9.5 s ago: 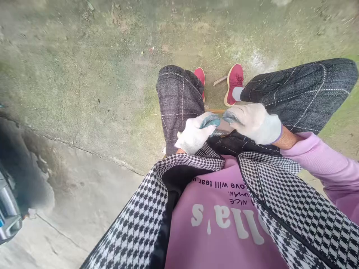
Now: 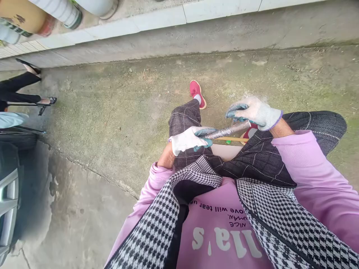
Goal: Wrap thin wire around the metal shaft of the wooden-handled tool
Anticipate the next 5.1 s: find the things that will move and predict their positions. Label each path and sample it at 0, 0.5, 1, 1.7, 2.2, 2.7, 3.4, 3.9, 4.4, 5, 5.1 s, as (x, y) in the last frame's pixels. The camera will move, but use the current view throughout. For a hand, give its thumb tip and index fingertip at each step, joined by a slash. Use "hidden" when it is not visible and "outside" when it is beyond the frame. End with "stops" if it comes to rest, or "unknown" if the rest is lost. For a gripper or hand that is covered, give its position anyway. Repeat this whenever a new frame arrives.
wire-wrapped wooden-handled tool: (222, 133) (207, 117) (206, 109) (216, 123) (207, 118) (212, 117) (208, 114) (206, 112) (205, 107) (203, 100) (207, 115)
thin metal wire: (232, 123) (225, 121) (218, 118) hidden hidden hidden hidden (216, 116) (215, 114) (213, 110) hidden
left hand: (212, 144)/(215, 133) (203, 128)/(204, 117) (206, 124)/(206, 112) (209, 139)/(213, 124) (202, 128)/(204, 116) (208, 134)/(210, 121) unknown
right hand: (227, 116)/(227, 118) (225, 125)/(224, 125) (222, 120)/(223, 121) (225, 119)/(225, 120) (223, 125)/(223, 126) (222, 118)/(225, 120) (228, 123)/(226, 124) (221, 126)/(221, 126) (228, 125)/(227, 127) (223, 125)/(222, 126) (226, 124)/(224, 126)

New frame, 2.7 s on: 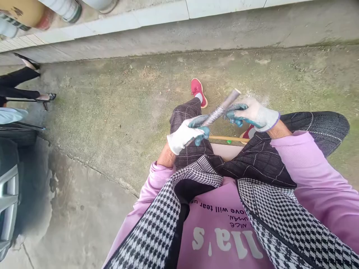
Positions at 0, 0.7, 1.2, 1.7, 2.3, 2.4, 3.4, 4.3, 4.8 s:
wire-wrapped wooden-handled tool: (214, 117) (210, 113) (208, 111) (206, 106) (204, 99) (209, 114) (222, 137) (215, 120) (210, 110)
thin metal wire: hidden hidden (217, 116) (216, 113) (215, 110) hidden hidden (225, 128) (218, 118)
right hand: (224, 118)/(227, 119) (229, 123)/(228, 124) (223, 127)/(223, 126) (229, 125)/(228, 127) (225, 125)/(223, 126) (227, 124)/(226, 126) (231, 125)/(229, 125) (228, 126)/(228, 127) (223, 127)/(222, 127)

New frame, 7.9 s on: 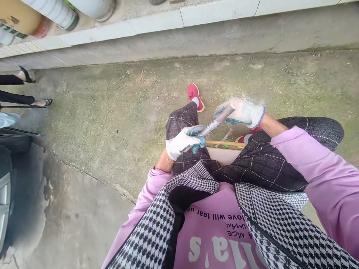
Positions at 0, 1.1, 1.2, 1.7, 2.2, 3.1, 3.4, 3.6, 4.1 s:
wire-wrapped wooden-handled tool: (210, 128) (219, 143) (208, 125) (192, 109) (229, 152) (215, 128) (211, 122) (195, 112) (208, 122)
thin metal wire: hidden hidden hidden (208, 128) (226, 132) (226, 132) (218, 127) (208, 120) hidden
short wooden stick: (227, 135) (228, 137) (228, 137) (234, 137) (240, 137) (239, 137) (239, 137) hidden hidden
left hand: (207, 142)/(209, 132) (208, 151)/(209, 145) (204, 140)/(207, 138) (196, 122)/(193, 120) (217, 146)/(214, 143) unknown
right hand: (218, 118)/(216, 121) (221, 128)/(222, 128) (218, 125)/(220, 126) (219, 135)/(219, 138) (228, 115)/(226, 118) (225, 119)/(226, 122) (221, 124)/(219, 128) (221, 128)/(220, 131) unknown

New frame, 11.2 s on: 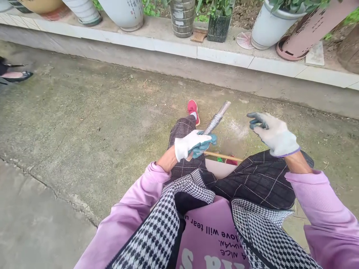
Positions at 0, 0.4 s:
wire-wrapped wooden-handled tool: (212, 126) (217, 143)
left hand: (219, 140)/(212, 144) (220, 149)/(213, 153)
right hand: (251, 127)/(244, 121) (231, 136)/(223, 134)

